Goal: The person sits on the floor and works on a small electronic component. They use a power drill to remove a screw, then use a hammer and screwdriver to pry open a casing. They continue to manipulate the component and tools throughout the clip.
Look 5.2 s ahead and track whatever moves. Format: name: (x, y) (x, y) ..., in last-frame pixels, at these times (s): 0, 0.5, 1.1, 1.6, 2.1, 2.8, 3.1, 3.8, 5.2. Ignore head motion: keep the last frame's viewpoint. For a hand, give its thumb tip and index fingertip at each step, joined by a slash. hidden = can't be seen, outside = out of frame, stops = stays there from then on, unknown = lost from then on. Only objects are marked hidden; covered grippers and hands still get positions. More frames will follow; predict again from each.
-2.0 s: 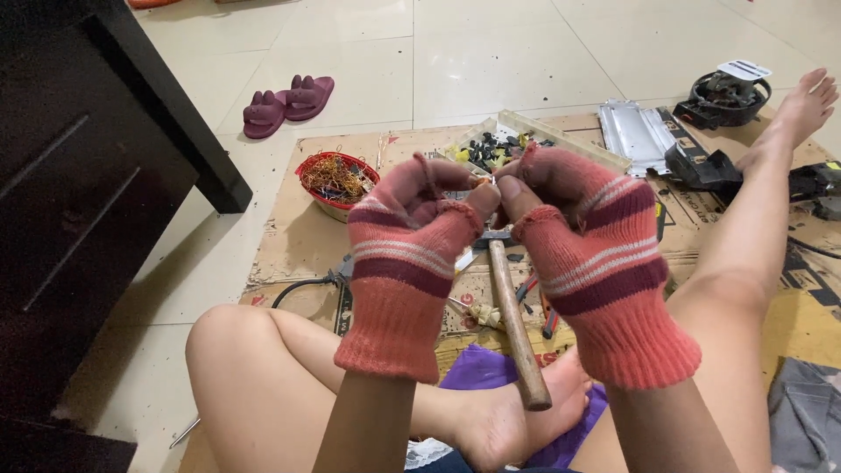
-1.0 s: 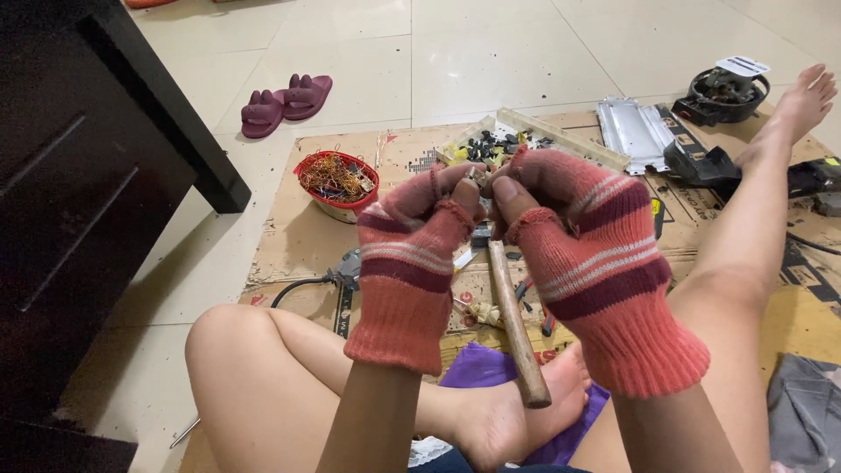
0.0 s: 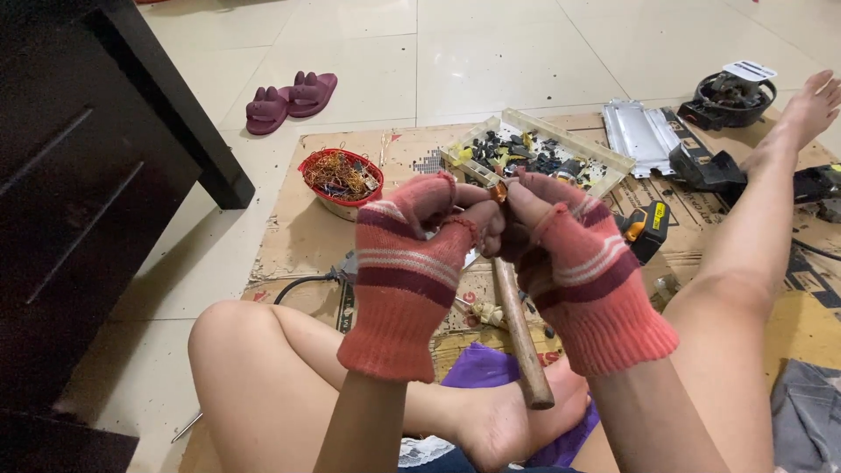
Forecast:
small copper coil component: (498, 192) (496, 191) (490, 195) (491, 197) (485, 209) (499, 209) (501, 204) (486, 252) (489, 217)
left hand: (488, 213)/(493, 206) (485, 202)/(492, 207) (477, 205)/(478, 217) (480, 217)/(480, 205) (474, 226)/(467, 210) (450, 204)/(458, 206) (488, 208)/(480, 218) (473, 248)/(476, 249) (318, 182)/(311, 183)
right hand: (521, 191)/(503, 183) (515, 187)/(507, 188) (515, 194)/(505, 189) (515, 198)/(502, 204) (503, 210)/(493, 216) (514, 216)/(514, 212) (515, 217)/(516, 211) (500, 251)/(491, 256) (501, 211)/(498, 220)

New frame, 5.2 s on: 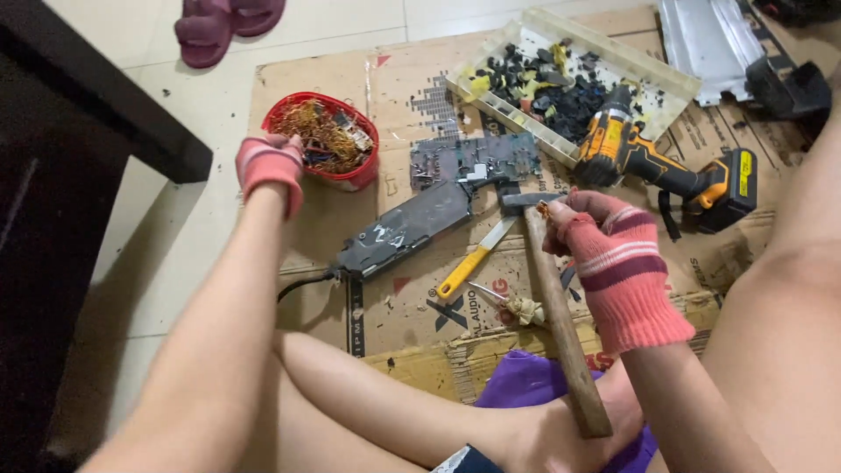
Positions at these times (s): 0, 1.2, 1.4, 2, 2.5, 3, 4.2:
small copper coil component: (543, 209) (438, 250) (413, 254) (375, 277) (389, 257) (389, 254) (249, 231)
left hand: (298, 141)/(289, 141) (430, 261)/(442, 231) (405, 261)/(409, 242) (374, 295)/(374, 261) (369, 285)/(377, 253) (377, 267)/(381, 240) (247, 240)/(255, 217)
right hand: (561, 204)/(554, 212) (455, 248)/(452, 259) (420, 248)/(416, 269) (377, 290)/(374, 306) (415, 252)/(403, 266) (407, 253)/(397, 261) (370, 133)/(372, 131)

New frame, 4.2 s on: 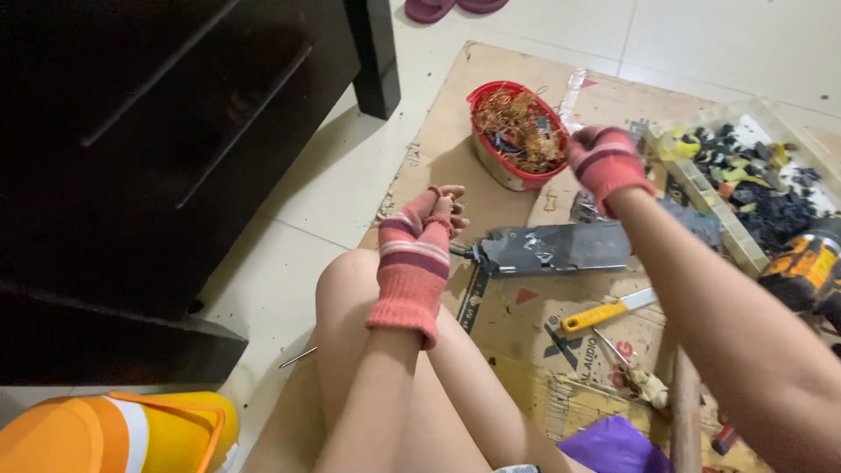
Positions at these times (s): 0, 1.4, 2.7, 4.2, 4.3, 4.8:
small copper coil component: (449, 198) (462, 201) (537, 254) hidden hidden hidden
left hand: (445, 205)/(460, 189) (464, 200)/(468, 190) (520, 281)/(545, 247) (513, 312)/(497, 307) (517, 303)/(498, 298) (524, 300)/(500, 295)
right hand: (567, 153)/(563, 151) (552, 156)/(550, 157) (544, 254)/(546, 246) (545, 135)/(552, 138) (548, 123)/(552, 119) (536, 109)/(534, 107)

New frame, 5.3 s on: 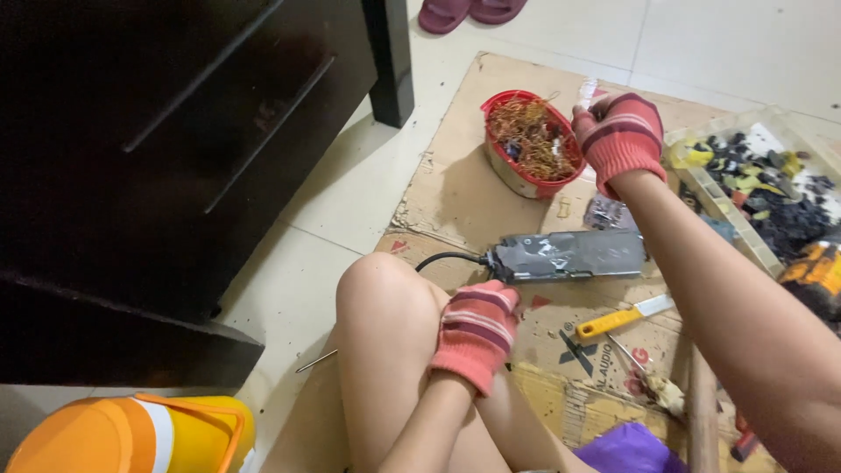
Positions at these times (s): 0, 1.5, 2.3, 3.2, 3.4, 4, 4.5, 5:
wooden-handled hammer: (703, 407) (703, 407) (695, 398) (755, 439) (793, 445) (767, 416) stops
yellow-handled knife: (632, 314) (632, 314) (628, 315) (638, 335) (615, 299) (642, 313) stops
black power adapter with cord: (568, 256) (568, 256) (568, 256) (568, 256) (568, 256) (567, 254) (494, 246) (475, 247)
green circuit board: (637, 218) (637, 218) (637, 218) (637, 218) (637, 218) (637, 218) (637, 218) (620, 221)
left hand: (516, 313)/(513, 310) (597, 364)/(593, 363) (586, 343)/(582, 328) (587, 338)/(573, 325) (590, 334)/(577, 324) (546, 284)/(539, 234) (481, 275)/(465, 231) (638, 256)/(635, 225)
right hand: (582, 123)/(583, 118) (680, 402)/(711, 393) (673, 393)/(669, 384) (745, 436)/(733, 426) (765, 431)/(767, 432) (695, 392)/(708, 376) (668, 402)/(683, 378) (639, 392)/(662, 375)

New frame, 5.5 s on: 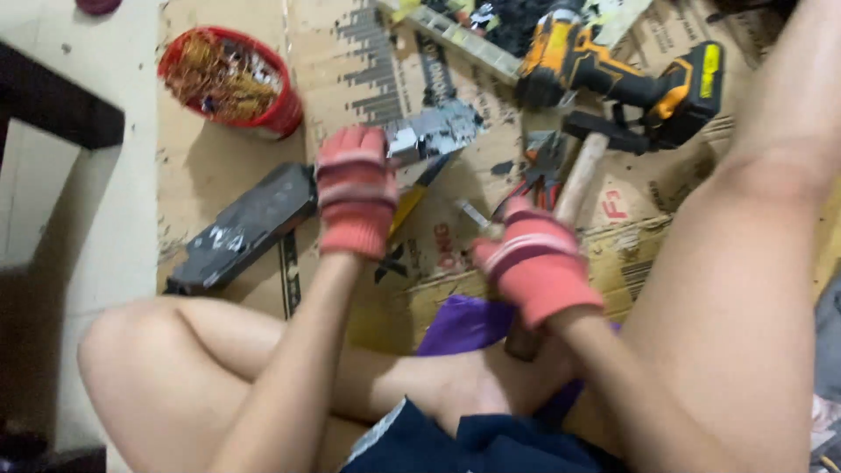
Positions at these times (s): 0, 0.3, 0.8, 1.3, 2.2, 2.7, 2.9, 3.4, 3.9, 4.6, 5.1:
green circuit board: (407, 139) (292, 209) (323, 206) (318, 226) (373, 224) (373, 222) (372, 224) (370, 223) (371, 226) (374, 225) (377, 221)
screwdriver with wrapped handle: (486, 226) (404, 225) (371, 196) (452, 153) (419, 256) (407, 231) (409, 229) (411, 228) (412, 234) (416, 251) (420, 243)
left hand: (392, 167)/(370, 148) (295, 250)/(281, 254) (312, 257)/(304, 258) (318, 260)/(314, 258) (400, 261)/(365, 203) (406, 253)/(371, 200) (405, 252)/(370, 199) (405, 251)/(369, 202) (404, 254)/(371, 204) (402, 256)/(369, 204) (394, 250)/(369, 198)
right hand: (473, 244)/(494, 223) (399, 241)/(425, 228) (364, 197)/(393, 185) (455, 149)/(478, 158) (433, 260)/(440, 249) (422, 241)/(432, 226) (421, 238)/(433, 225) (423, 245)/(438, 226) (420, 253)/(436, 241) (415, 259)/(434, 245) (425, 246)/(444, 240)

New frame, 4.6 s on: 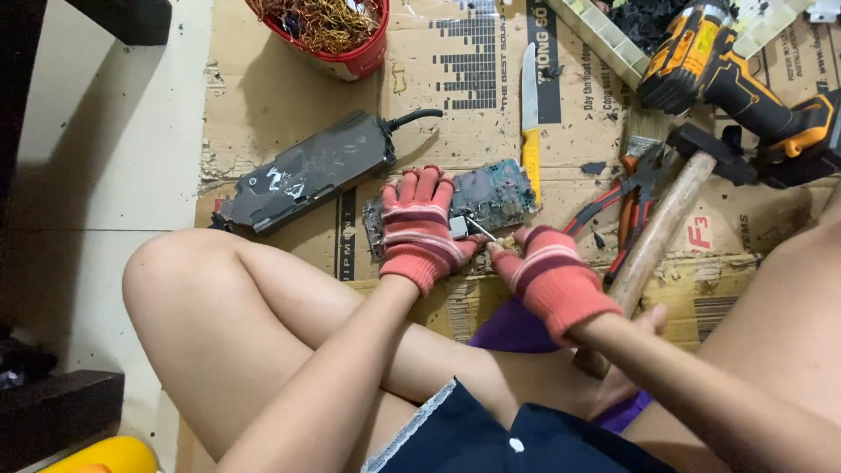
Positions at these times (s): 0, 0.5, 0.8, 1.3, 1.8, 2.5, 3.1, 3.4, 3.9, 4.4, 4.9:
green circuit board: (453, 206) (463, 203) (461, 204) (463, 198) (452, 196) (451, 196) (457, 201) (449, 200) (422, 184) (401, 133) (373, 112)
screwdriver with wrapped handle: (499, 244) (499, 237) (572, 221) (569, 230) (554, 226) (556, 231) (585, 221) (591, 189) stops
red and black pliers: (628, 197) (628, 197) (628, 197) (628, 197) (628, 197) (628, 197) (628, 197) (625, 207) (591, 221) (583, 217) (710, 142)
left hand: (474, 243)/(449, 180) (472, 237)/(455, 176) (445, 223)/(473, 204) (453, 197)/(473, 201) (451, 185)/(461, 192) (487, 154)/(483, 151) (464, 256)/(426, 174) (465, 253)/(432, 175) (451, 249)/(395, 158) (444, 225)/(372, 117) (402, 199)/(374, 121)
right hand: (496, 253)/(510, 239) (505, 240)/(517, 235) (570, 230)/(583, 228) (570, 249)/(572, 236) (549, 232)/(566, 228) (550, 236)/(568, 226) (576, 222)/(595, 198) (624, 189)/(637, 176) (604, 218)/(611, 210) (580, 219)/(587, 216) (628, 224)/(629, 204)

